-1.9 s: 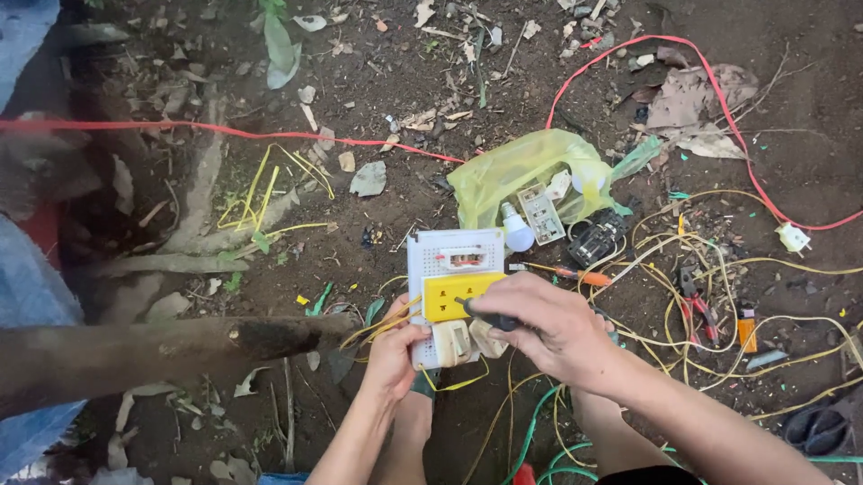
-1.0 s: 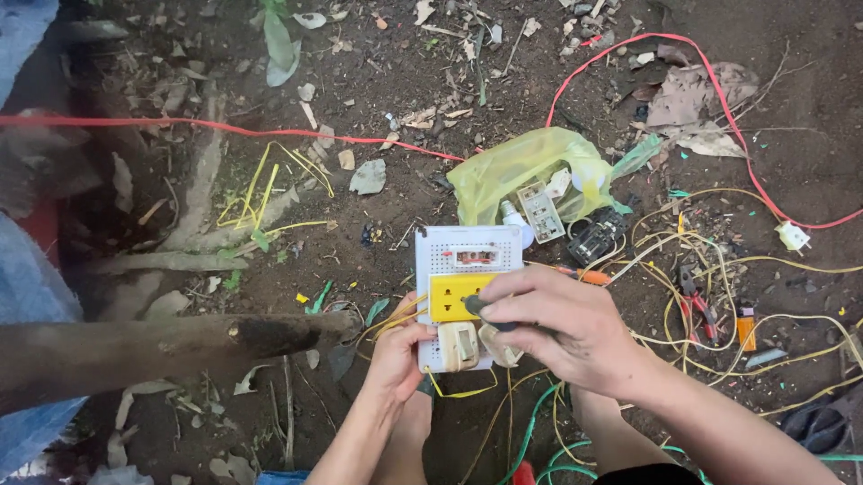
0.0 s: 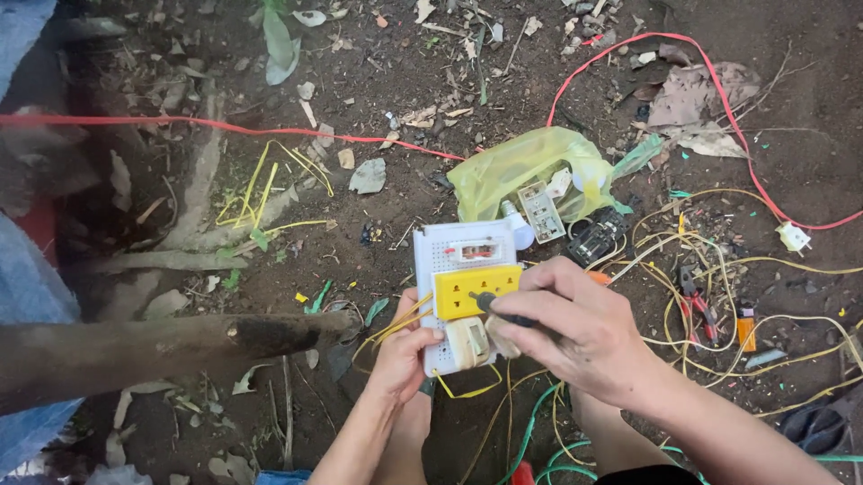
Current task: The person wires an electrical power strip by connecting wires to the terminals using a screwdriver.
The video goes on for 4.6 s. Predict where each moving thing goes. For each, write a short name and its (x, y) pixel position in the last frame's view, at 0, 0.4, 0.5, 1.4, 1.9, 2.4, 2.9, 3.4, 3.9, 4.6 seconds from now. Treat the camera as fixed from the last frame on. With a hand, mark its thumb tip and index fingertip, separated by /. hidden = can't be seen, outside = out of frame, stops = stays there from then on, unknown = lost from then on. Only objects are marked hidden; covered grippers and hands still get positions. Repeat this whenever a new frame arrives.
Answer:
white electrical board with yellow socket strip: (468, 294) (447, 284) (442, 283) (437, 289) (438, 287) (440, 286) (445, 286) (440, 281) (434, 280) (441, 281)
black-handled screwdriver: (499, 309) (510, 306) (507, 305) (484, 308) (484, 307) (495, 314) (506, 329) (504, 326) (490, 312) (504, 326)
left hand: (437, 342)/(436, 296) (423, 335)/(417, 289) (419, 333)/(416, 292) (421, 326)/(419, 299) (418, 331)/(418, 299) (425, 327)/(423, 300) (426, 334)/(424, 304) (418, 326)/(415, 299) stops
right hand: (507, 329)/(500, 305) (530, 321)/(502, 306) (522, 320)/(499, 296) (504, 324)/(484, 294) (494, 323)/(489, 304) (496, 324)/(485, 305) (506, 319)/(489, 325) (506, 313)/(486, 306) (499, 323)/(487, 292) (509, 310)/(486, 310)

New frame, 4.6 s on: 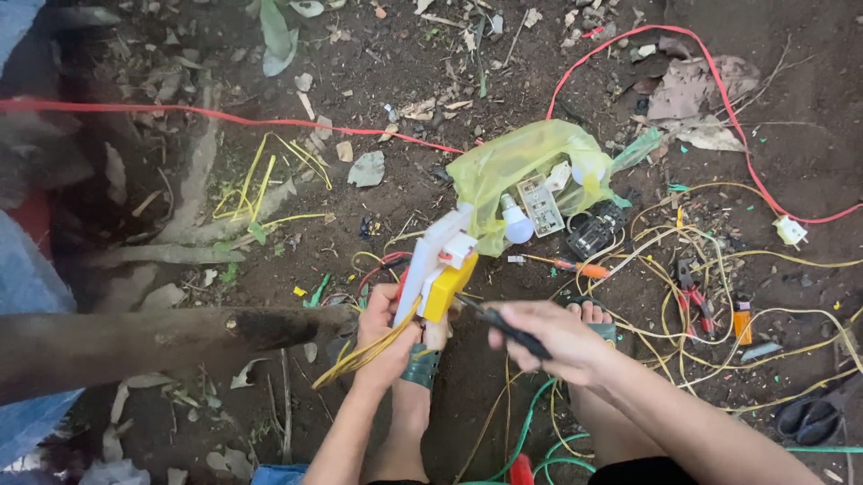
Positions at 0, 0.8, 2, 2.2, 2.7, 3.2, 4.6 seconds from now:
white electrical board with yellow socket strip: (438, 279) (441, 278) (447, 284) (444, 282) (445, 283) (444, 280) (453, 293)
black-handled screwdriver: (502, 325) (496, 315) (506, 327) (491, 311) (502, 316) (514, 311) (488, 309)
right hand: (506, 308)/(483, 308) (500, 324)/(484, 315) (509, 324)/(490, 312) (504, 327)/(496, 296) (506, 325)/(492, 306) (516, 324)/(536, 299) (500, 328)/(488, 310)

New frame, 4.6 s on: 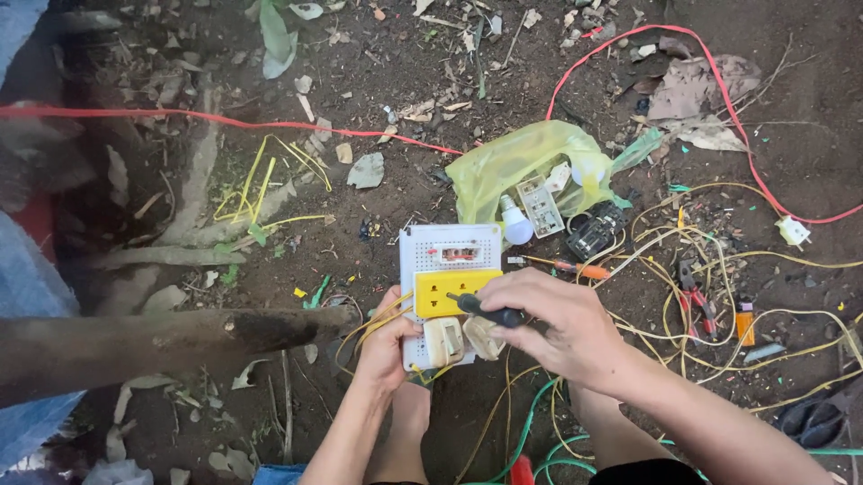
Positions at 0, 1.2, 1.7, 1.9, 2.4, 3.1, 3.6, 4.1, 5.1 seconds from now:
black-handled screwdriver: (485, 309) (518, 303) (509, 306) (504, 303) (498, 306) (520, 309) (503, 302) (500, 304) (515, 305)
right hand: (498, 327)/(486, 310) (517, 319)/(521, 297) (523, 321)/(510, 310) (526, 320)/(507, 309) (532, 336)/(496, 316) (526, 336)/(534, 306) (532, 328)/(515, 323) (523, 325)/(506, 321) (519, 337)/(522, 321)

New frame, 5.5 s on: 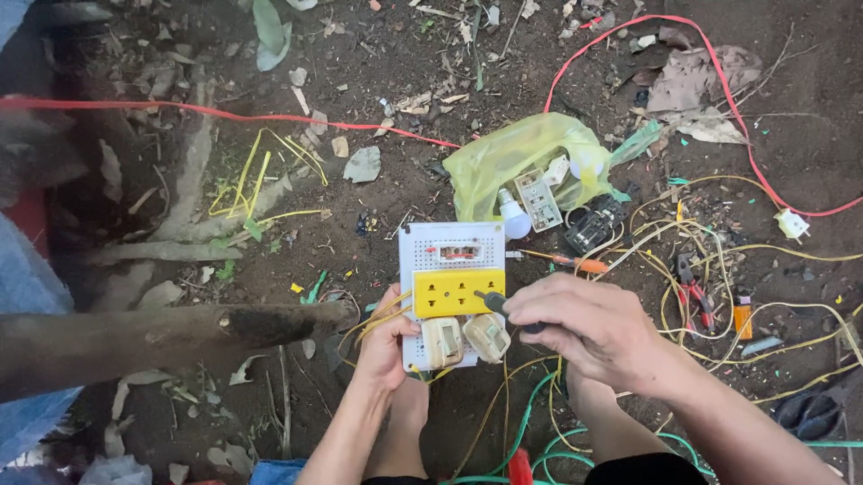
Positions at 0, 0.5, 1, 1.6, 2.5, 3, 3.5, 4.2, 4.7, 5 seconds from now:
white electrical board with yellow socket strip: (453, 292) (455, 289) (460, 289) (459, 287) (456, 288) (436, 283) (422, 295) (420, 287) stops
black-handled screwdriver: (507, 309) (502, 311) (507, 304) (512, 311) (501, 306) (517, 307) (505, 317) (501, 318) (487, 312) (485, 308)
left hand: (416, 333)/(415, 291) (420, 331)/(418, 288) (421, 331)/(420, 286) (419, 332)/(421, 285) (411, 338)/(423, 284) (412, 338)/(397, 301) (392, 352)/(385, 310) (391, 345)/(384, 303) (379, 347)/(370, 305) (385, 347)/(382, 309)
right hand: (524, 329)/(512, 325) (524, 340)/(508, 329) (523, 338)/(514, 322) (523, 346)/(512, 325) (551, 343)/(520, 328) (535, 321)/(517, 294) (519, 334)/(504, 302) (504, 318)/(484, 314) (496, 319)/(484, 312) (492, 324)/(487, 294)

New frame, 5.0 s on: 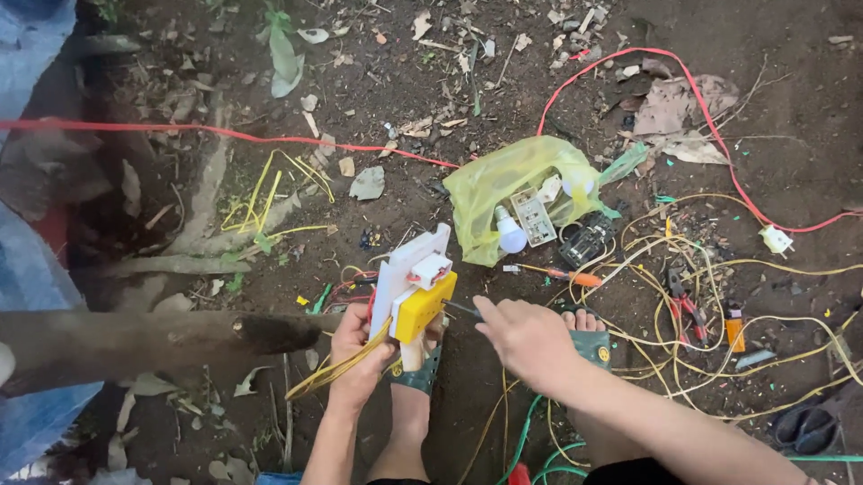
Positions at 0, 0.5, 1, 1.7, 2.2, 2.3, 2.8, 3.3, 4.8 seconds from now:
white electrical board with yellow socket strip: (413, 296) (426, 311) (442, 328) (408, 304) (412, 304) (413, 304) (416, 300) (419, 304) (432, 307)
black-handled screwdriver: (479, 314) (509, 299) (508, 303) (505, 308) (490, 316) (491, 317) (488, 321) (483, 318) (491, 323)
left hand: (384, 352)/(382, 316) (385, 354)/(391, 298) (411, 373)/(436, 338) (400, 359)/(413, 322) (403, 359)/(406, 321) (404, 358)/(407, 321) (413, 350)/(419, 321) (408, 353)/(414, 325) (410, 357)/(430, 320)
right hand: (485, 329)/(480, 300) (494, 321)/(489, 304) (489, 320)/(493, 320) (512, 320)/(501, 294) (502, 331)/(490, 300) (501, 331)/(490, 301) (500, 330)/(476, 328) (492, 328)/(481, 302) (503, 328)/(505, 339)

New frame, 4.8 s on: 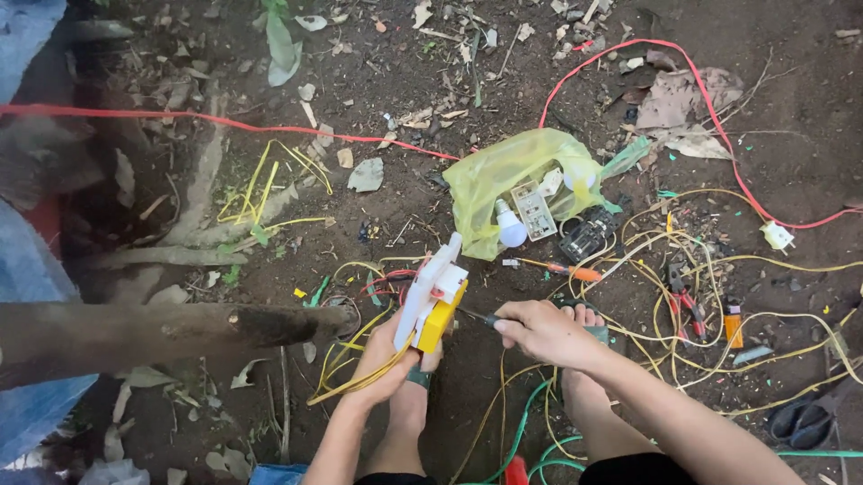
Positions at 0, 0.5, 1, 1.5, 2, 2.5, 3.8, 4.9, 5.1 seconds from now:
black-handled screwdriver: (492, 321) (485, 314) (487, 317) (505, 333) (493, 324) (489, 320) (489, 320) (495, 329) (486, 319)
right hand: (504, 325)/(506, 336) (494, 326)/(492, 306) (495, 330)/(487, 308) (503, 329)/(476, 316) (499, 335)/(483, 303) (496, 335)/(490, 309) (499, 333)/(491, 302) (501, 339)/(479, 325) (500, 338)/(490, 305)

